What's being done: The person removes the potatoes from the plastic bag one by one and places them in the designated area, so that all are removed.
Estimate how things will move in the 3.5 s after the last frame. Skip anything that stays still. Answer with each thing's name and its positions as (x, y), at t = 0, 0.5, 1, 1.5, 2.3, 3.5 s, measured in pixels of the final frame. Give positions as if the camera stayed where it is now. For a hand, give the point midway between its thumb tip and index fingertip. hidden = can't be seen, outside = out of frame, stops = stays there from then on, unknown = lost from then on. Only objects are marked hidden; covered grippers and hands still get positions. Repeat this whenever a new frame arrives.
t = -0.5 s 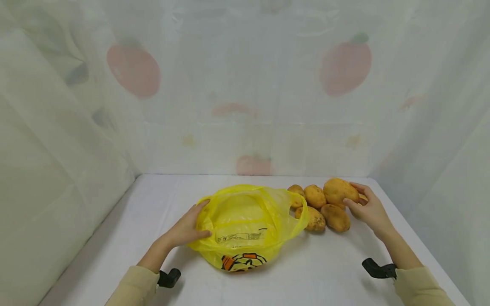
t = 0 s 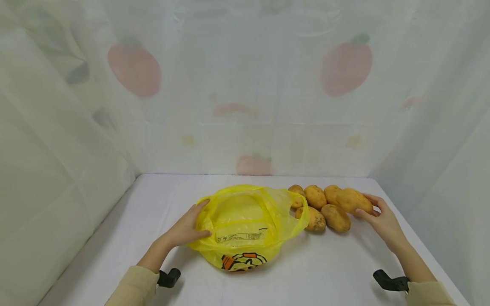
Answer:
large oval yellow potato: (354, 201) (365, 212) (368, 222) (370, 229) stops
right hand: (357, 203) (368, 213) (371, 223) (373, 229) (372, 228) unknown

